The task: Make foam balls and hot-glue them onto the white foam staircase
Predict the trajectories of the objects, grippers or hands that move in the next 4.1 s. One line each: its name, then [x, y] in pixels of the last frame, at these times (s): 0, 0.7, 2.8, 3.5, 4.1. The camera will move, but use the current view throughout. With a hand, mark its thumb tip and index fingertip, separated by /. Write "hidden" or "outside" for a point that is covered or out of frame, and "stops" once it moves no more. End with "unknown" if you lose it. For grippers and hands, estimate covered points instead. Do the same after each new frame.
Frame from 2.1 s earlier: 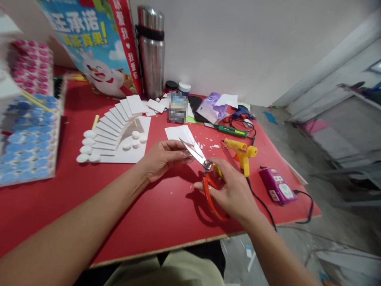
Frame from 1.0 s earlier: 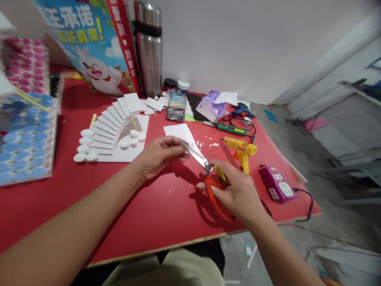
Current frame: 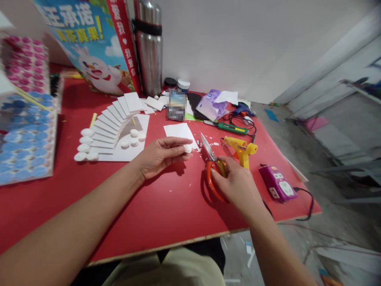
small white foam ball: [188, 149] [188, 152] hidden [134, 153] [134, 153]
left hand: [188, 149]/[189, 142] [192, 154]/[183, 150] [163, 148]/[163, 155] [170, 146]/[162, 161] [172, 145]/[163, 159]
right hand: [212, 168]/[215, 161] [195, 154]/[200, 150] unknown

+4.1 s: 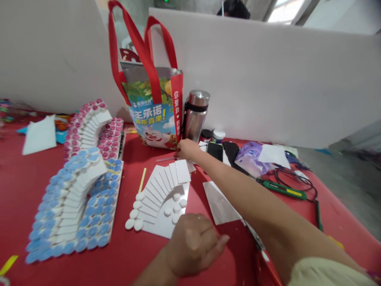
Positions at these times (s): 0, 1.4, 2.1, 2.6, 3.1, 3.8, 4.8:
yellow hot glue gun: [312, 241] [312, 241] [312, 241] [312, 241] [312, 241] [304, 251] [250, 229]
long translucent glue stick: [168, 159] [284, 114] [261, 259] outside outside outside outside
left hand: [224, 236]/[212, 250] [224, 241]/[216, 256] [284, 259]/[268, 269] unknown
right hand: [176, 154]/[177, 152] [269, 120]/[273, 124] [277, 255]/[265, 237] outside outside [308, 284]/outside outside

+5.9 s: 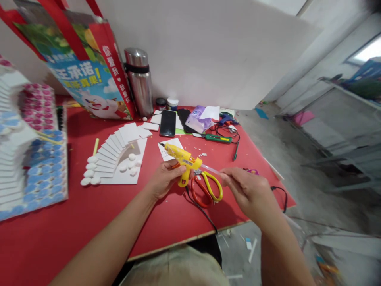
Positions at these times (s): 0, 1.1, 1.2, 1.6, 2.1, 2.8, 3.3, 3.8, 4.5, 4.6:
yellow hot glue gun: [184, 159] [182, 157] [183, 157] [190, 163] [217, 152] [219, 153] [217, 153] [223, 154] [233, 156] [235, 159]
long translucent glue stick: [250, 191] [233, 167] [235, 169] [247, 199] [285, 190] [286, 185] [285, 195] [288, 190] [293, 184] [297, 189]
left hand: [187, 168]/[188, 166] [185, 162]/[187, 161] [186, 163]/[188, 163] [193, 167]/[195, 168] [198, 177]/[200, 181] [200, 179]/[200, 185] [200, 180]/[199, 185] [199, 181]/[200, 184] [119, 195]/[123, 187] [125, 192]/[127, 184]
right hand: [222, 175]/[220, 178] [213, 176]/[210, 175] [196, 183]/[198, 181] [190, 169]/[187, 167] [217, 154]/[216, 156] [215, 157]/[220, 165] [211, 163]/[217, 162] unknown

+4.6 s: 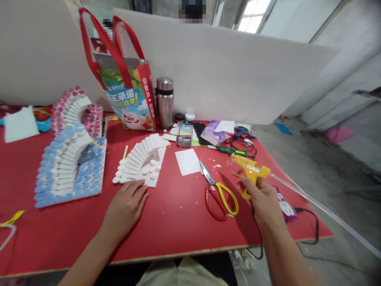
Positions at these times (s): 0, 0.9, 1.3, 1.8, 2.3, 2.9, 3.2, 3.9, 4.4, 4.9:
yellow hot glue gun: [251, 172] [216, 177] [205, 173] [200, 171] [204, 173] [211, 179] [211, 179] [223, 181] [223, 191] [217, 193]
long translucent glue stick: [324, 208] [265, 220] [257, 215] [252, 217] [256, 219] [269, 231] [271, 231] [287, 224] [287, 216] [284, 215]
white foam staircase: [140, 161] [143, 161] [145, 161] [153, 168] [160, 170] stops
small white foam ball: [145, 172] [145, 172] [145, 172] [145, 172] [145, 172] [145, 172] [169, 183] [175, 181] [178, 179] [180, 181]
right hand: [238, 175]/[240, 179] [207, 178]/[205, 176] [197, 174]/[196, 174] [191, 172]/[190, 172] [193, 174]/[193, 175] [201, 181]/[199, 181] [201, 181]/[198, 181] [215, 184]/[208, 187] [214, 196]/[207, 203] [209, 197]/[203, 208]

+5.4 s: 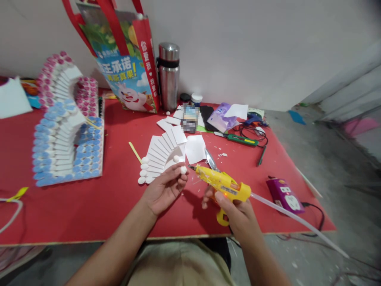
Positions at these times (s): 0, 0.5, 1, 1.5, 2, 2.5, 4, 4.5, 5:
yellow hot glue gun: [225, 186] [225, 188] [222, 189] [222, 190] [222, 190] [223, 190] [233, 186] stops
long translucent glue stick: [302, 222] [307, 226] [311, 232] [318, 240] [320, 242] [322, 242] [314, 230] stops
left hand: [181, 172]/[182, 165] [180, 170]/[182, 170] [186, 169]/[182, 172] [187, 170]/[182, 174] [188, 171]/[184, 175] [188, 170]/[183, 174] [178, 170]/[183, 167] [182, 173]/[183, 170] [189, 177]/[187, 171]
right hand: [215, 191]/[205, 196] [214, 194]/[206, 199] [211, 196]/[207, 208] [212, 197]/[208, 210] [213, 196]/[210, 214] [214, 196]/[214, 217] [221, 189]/[216, 204] stops

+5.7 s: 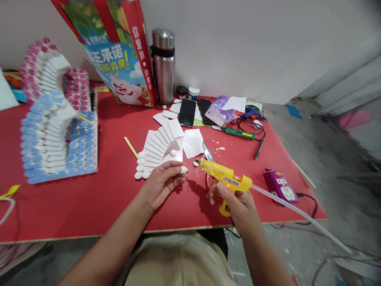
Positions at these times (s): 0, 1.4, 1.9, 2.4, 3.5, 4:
yellow hot glue gun: [227, 178] [225, 186] [225, 185] [227, 186] [250, 164] [249, 163]
long translucent glue stick: [304, 214] [317, 222] [318, 223] [319, 224] hidden hidden
small white foam ball: [184, 170] [185, 168] [186, 169] [187, 169] [133, 145] [141, 148]
left hand: [183, 169]/[182, 165] [183, 170]/[182, 164] [184, 170]/[183, 164] [184, 171]/[183, 165] [137, 148]/[134, 142] [144, 148]/[143, 146]
right hand: [217, 183]/[212, 196] [215, 191]/[216, 210] [215, 191]/[215, 209] [216, 191]/[216, 210] [241, 165]/[243, 171] [238, 166]/[247, 177]

